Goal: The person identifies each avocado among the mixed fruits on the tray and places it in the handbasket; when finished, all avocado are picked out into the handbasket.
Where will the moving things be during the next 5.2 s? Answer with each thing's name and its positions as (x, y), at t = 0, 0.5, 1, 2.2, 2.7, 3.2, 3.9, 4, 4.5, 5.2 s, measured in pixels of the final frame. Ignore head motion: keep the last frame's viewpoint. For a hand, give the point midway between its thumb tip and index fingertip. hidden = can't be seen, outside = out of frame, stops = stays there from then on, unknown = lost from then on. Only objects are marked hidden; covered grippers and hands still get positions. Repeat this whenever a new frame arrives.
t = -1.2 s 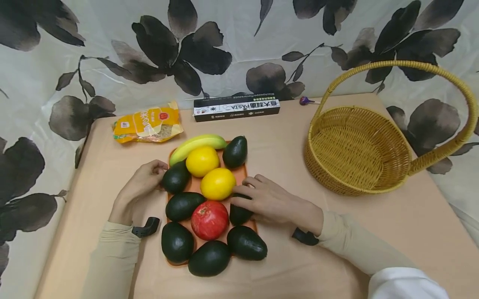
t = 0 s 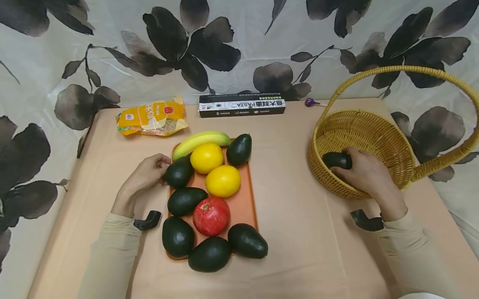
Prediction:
dark green avocado: (338, 161) (357, 179) stops
dark green avocado: (248, 241) (248, 241) (246, 241) (330, 145) (329, 155) stops
dark green avocado: (239, 149) (239, 149) (239, 149) (239, 149) (239, 149) (239, 149) (237, 157) (240, 157) (336, 138) (369, 159)
right hand: (336, 159) (291, 173) (240, 253) (325, 141) (325, 145) (247, 147) (235, 156) (237, 157) (334, 135) (372, 153)

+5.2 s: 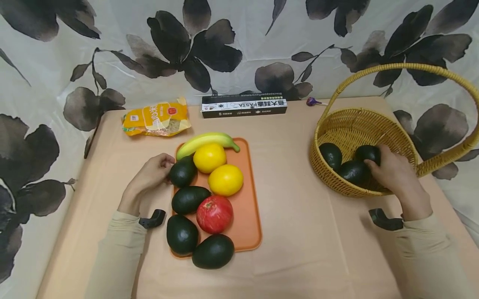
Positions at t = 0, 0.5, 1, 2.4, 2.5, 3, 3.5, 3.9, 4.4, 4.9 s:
dark green avocado: (370, 156) (382, 161) stops
dark green avocado: (213, 252) (213, 252) (213, 252) (210, 249) (215, 237) (235, 194) (336, 139) (353, 153) stops
right hand: (373, 151) (270, 180) (184, 254) (193, 262) (193, 249) (222, 191) (329, 133) (348, 150) (290, 160) (175, 249)

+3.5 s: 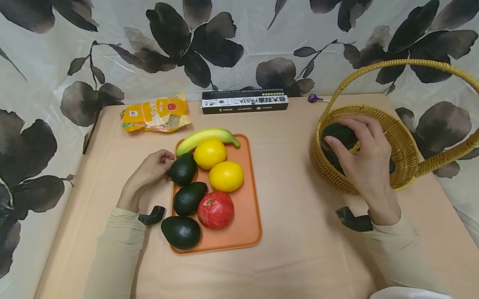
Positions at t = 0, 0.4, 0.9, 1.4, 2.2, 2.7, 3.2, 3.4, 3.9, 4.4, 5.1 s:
dark green avocado: (340, 136) (356, 151) (359, 150) stops
dark green avocado: (181, 233) (181, 233) (181, 233) (179, 231) (178, 230) (331, 144) (351, 144) (351, 144) (355, 154) (343, 156) (349, 166)
right hand: (332, 131) (349, 148) (291, 158) (175, 245) (178, 242) (327, 147) (345, 141) (349, 143) (353, 153) (337, 151) (186, 202)

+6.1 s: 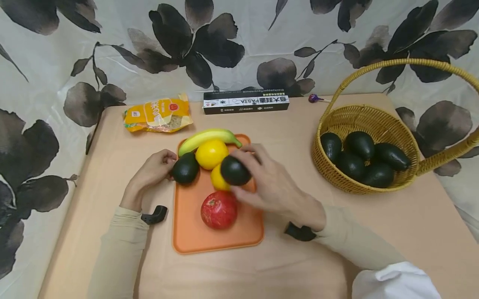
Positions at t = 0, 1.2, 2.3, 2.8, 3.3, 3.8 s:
dark green avocado: (236, 169) (372, 130) stops
dark green avocado: (186, 169) (186, 169) (186, 169) (184, 177) (186, 179) (286, 140)
right hand: (231, 172) (383, 140) (195, 161) (177, 179) (178, 190) (286, 135)

